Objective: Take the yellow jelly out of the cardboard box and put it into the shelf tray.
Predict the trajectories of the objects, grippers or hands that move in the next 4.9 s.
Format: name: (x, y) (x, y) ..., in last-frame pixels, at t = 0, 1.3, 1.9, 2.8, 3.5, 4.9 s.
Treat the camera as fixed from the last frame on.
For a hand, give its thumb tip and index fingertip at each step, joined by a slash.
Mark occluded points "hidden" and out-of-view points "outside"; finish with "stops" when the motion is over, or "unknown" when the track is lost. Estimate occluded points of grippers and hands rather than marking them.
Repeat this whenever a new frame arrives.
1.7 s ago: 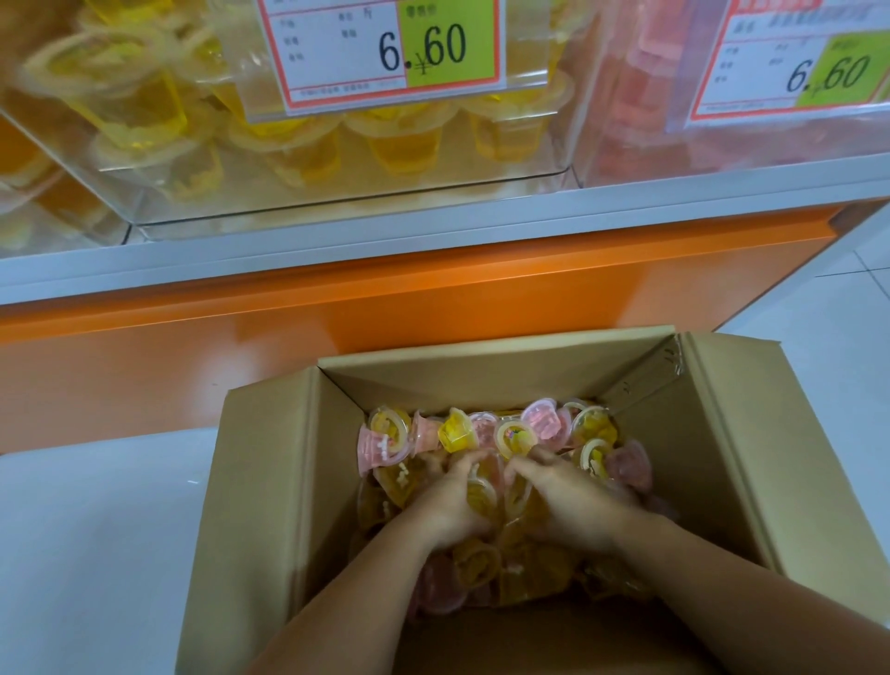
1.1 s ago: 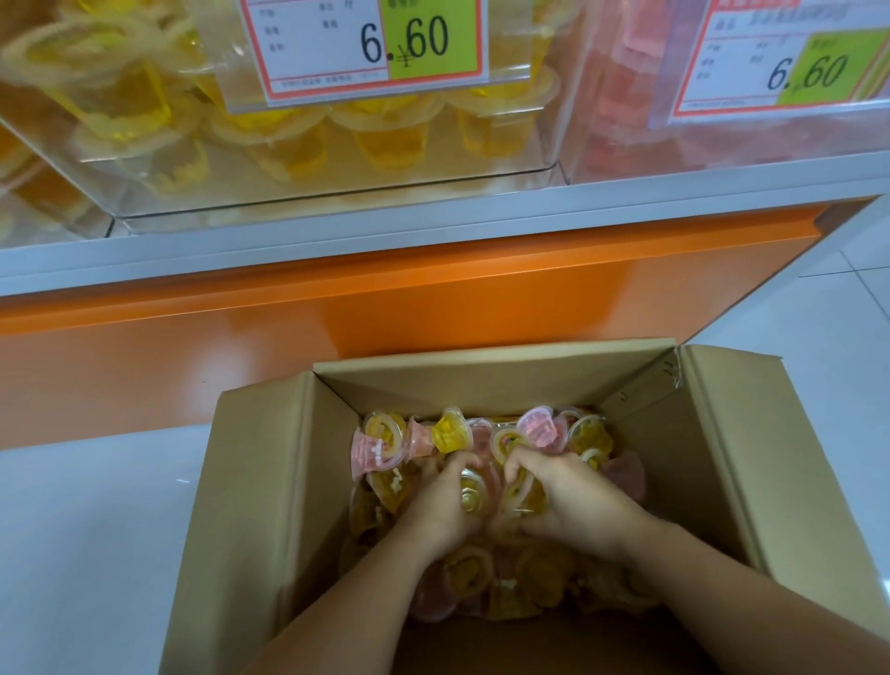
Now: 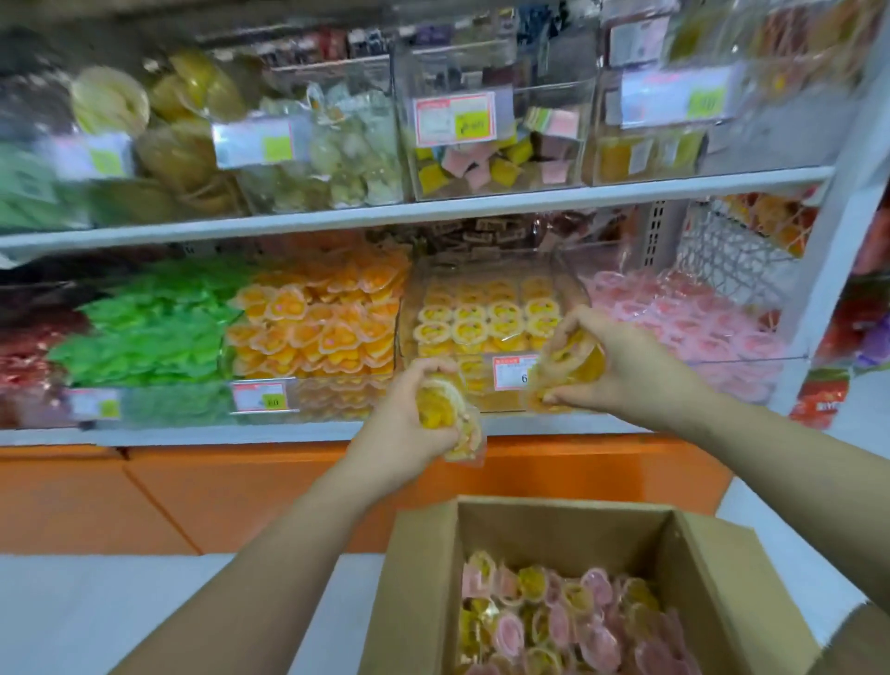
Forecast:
handful of yellow jelly cups: (448, 415) (461, 301) hidden hidden hidden hidden
handful of yellow jelly cups: (567, 367) (506, 293) hidden hidden hidden hidden
yellow jelly cup: hidden hidden (474, 323) (453, 338) (425, 343) hidden
left hand: (455, 430)/(459, 376) (452, 318)/(460, 285) (410, 346)/(419, 337) (403, 358)/(410, 346) (403, 361)/(409, 352) (441, 315)/(445, 299)
right hand: (542, 403)/(556, 356) (487, 317)/(500, 294) (473, 317)/(466, 293) (456, 331)/(453, 318) (435, 348)/(438, 345) (468, 300)/(453, 308)

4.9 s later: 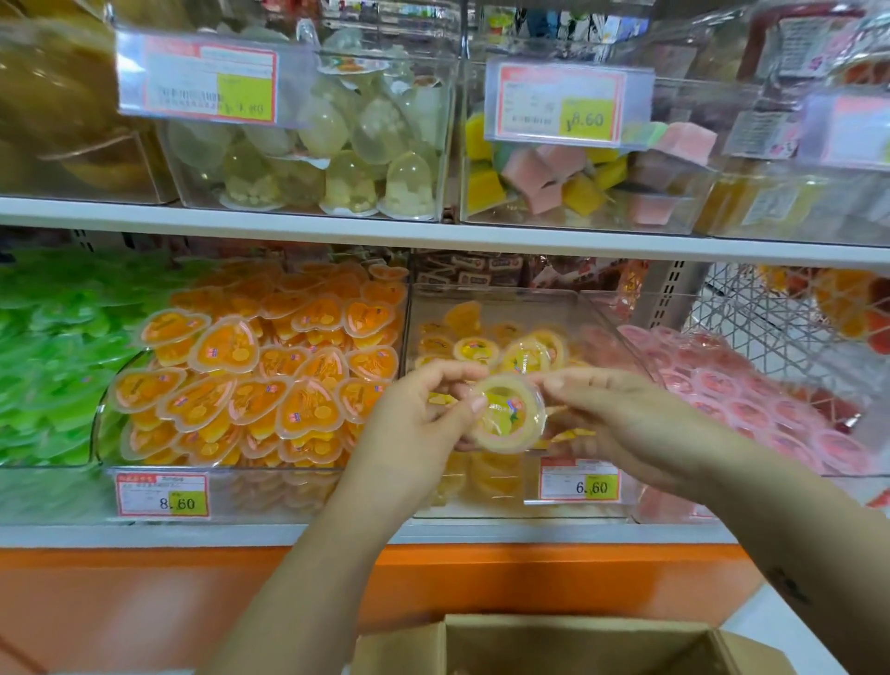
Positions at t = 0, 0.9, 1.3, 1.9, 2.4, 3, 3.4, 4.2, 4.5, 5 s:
yellow jelly cup: (505, 413) (498, 427) stops
yellow jelly cup: (526, 358) (526, 358) (526, 358) (546, 343) (568, 427) (551, 424) stops
yellow jelly cup: (548, 347) (548, 347) (548, 347) (548, 347) (548, 347) (548, 347) (546, 352) (598, 407) (621, 406) (626, 429)
left hand: (482, 397)/(496, 378) (442, 444)/(460, 452) (444, 446)/(456, 448) (494, 384)/(504, 353) (554, 410)/(581, 389) (496, 419)/(520, 416) (497, 425)/(523, 414) (570, 379)/(568, 341) (581, 383)/(595, 369) (589, 412)/(598, 408)
right hand: (534, 385)/(506, 393) (515, 422)/(511, 435) (522, 392)/(535, 392) (558, 342)/(568, 340) (562, 404)/(564, 405) (583, 413)/(566, 415) (568, 373)/(561, 361) (608, 368)/(582, 365) (658, 371)/(633, 360) (674, 404)/(645, 376)

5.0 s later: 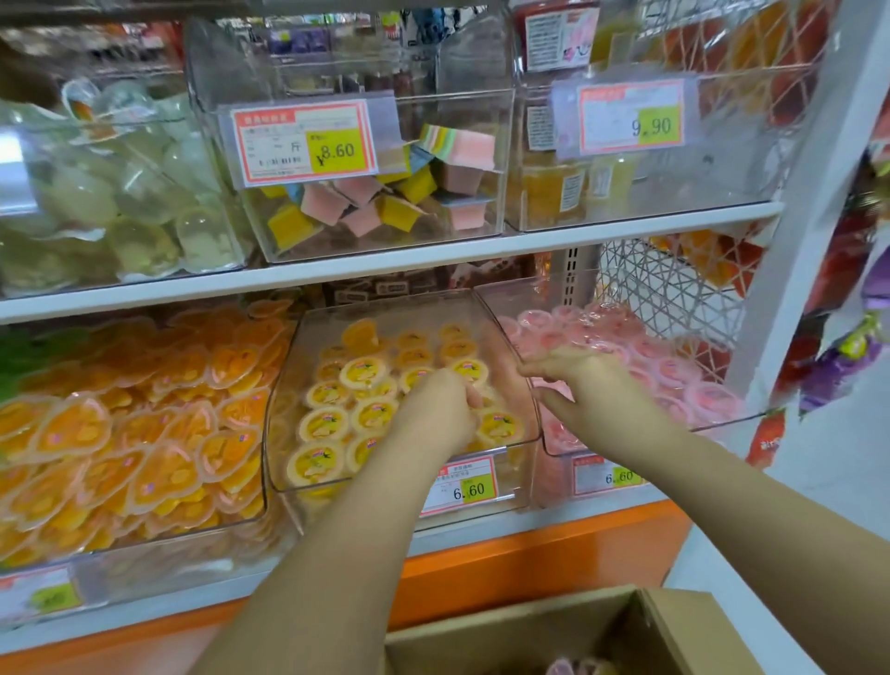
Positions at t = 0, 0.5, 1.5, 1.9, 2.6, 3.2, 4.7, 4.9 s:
yellow jelly cup: (360, 335) (360, 335) (360, 335) (360, 335) (359, 338) (338, 331) (329, 335) (329, 335)
left hand: (471, 413)/(483, 406) (453, 390)/(477, 359) (430, 381)/(461, 366) (275, 407)/(300, 388) (269, 400)/(300, 390) stops
right hand: (540, 393)/(513, 370) (520, 432)/(515, 436) (510, 435)/(502, 433) (387, 380)/(381, 364) (376, 338)/(365, 338) (344, 339)/(345, 336) (378, 327)/(392, 317) (389, 335)/(398, 315)

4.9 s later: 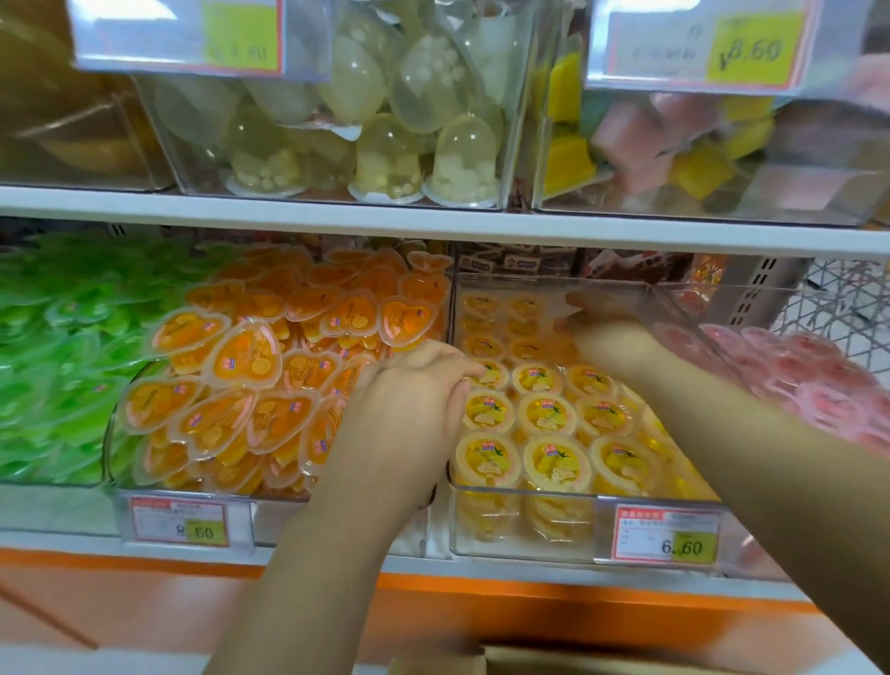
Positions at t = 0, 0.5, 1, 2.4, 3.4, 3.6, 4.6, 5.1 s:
handful of yellow jelly cups: hidden hidden hidden outside outside outside (563, 437) (562, 425)
handful of yellow jelly cups: hidden hidden hidden outside outside outside (644, 428) (652, 406)
left hand: (458, 379)/(482, 369) outside outside outside outside outside (548, 452)/(560, 387) (586, 444)/(555, 367)
right hand: (557, 321)/(564, 299) outside/(736, 663) outside outside outside outside (615, 480)/(592, 390) (615, 447)/(604, 367)

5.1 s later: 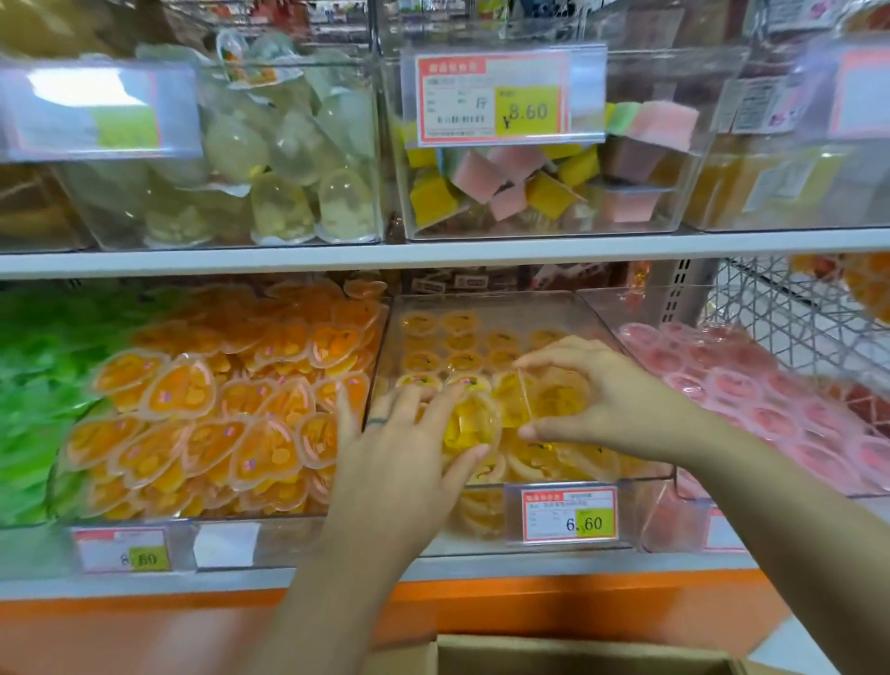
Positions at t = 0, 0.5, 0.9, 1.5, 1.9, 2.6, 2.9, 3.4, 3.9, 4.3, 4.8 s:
yellow jelly cup: hidden (537, 376) (508, 393) (499, 382) (514, 328) (501, 321) (497, 322) (497, 322) hidden hidden hidden
yellow jelly cup: hidden hidden hidden hidden (529, 418) (529, 418) (529, 418) (537, 403) (553, 366) (564, 384) (577, 321)
left hand: (488, 438)/(464, 373) (503, 423)/(480, 362) (487, 397)/(482, 403) (458, 366)/(467, 377) (490, 428)/(488, 399) (482, 398)/(483, 398) (478, 402)/(481, 397) (509, 423)/(483, 381) (537, 373)/(525, 389) (535, 367)/(518, 381) (545, 331)/(550, 312)
right hand: (514, 438)/(500, 368) (509, 417)/(509, 334) (480, 433)/(482, 346) (513, 362)/(508, 366) (527, 322)/(522, 318) (509, 329)/(516, 312) (512, 362)/(519, 361) (520, 417)/(519, 381) (535, 389)/(539, 341) (554, 399)/(552, 320) (640, 327)/(633, 319)

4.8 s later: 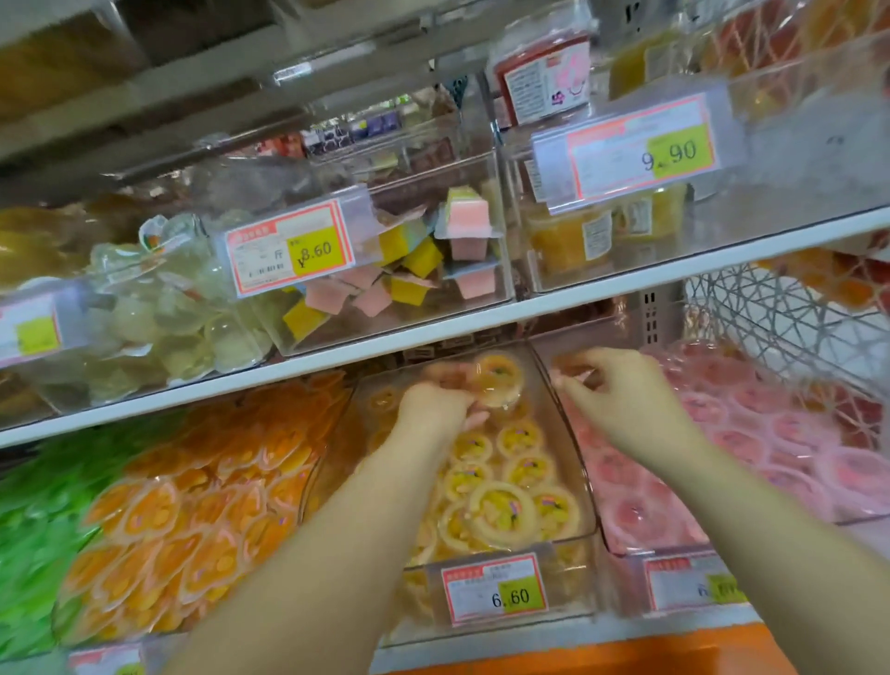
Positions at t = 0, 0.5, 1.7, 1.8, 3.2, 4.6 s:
yellow jelly cup: hidden hidden (402, 535) (402, 535) (416, 503) (417, 390)
left hand: (475, 393)/(477, 374) (483, 363)/(487, 355) (503, 498)/(505, 485) (489, 480)/(498, 474) (370, 466)/(387, 437) (435, 391)/(432, 391)
right hand: (555, 375)/(554, 367) (556, 399)/(548, 387) (551, 404)/(540, 397) (551, 403)/(542, 397) (404, 505)/(397, 463) (533, 415)/(526, 392)

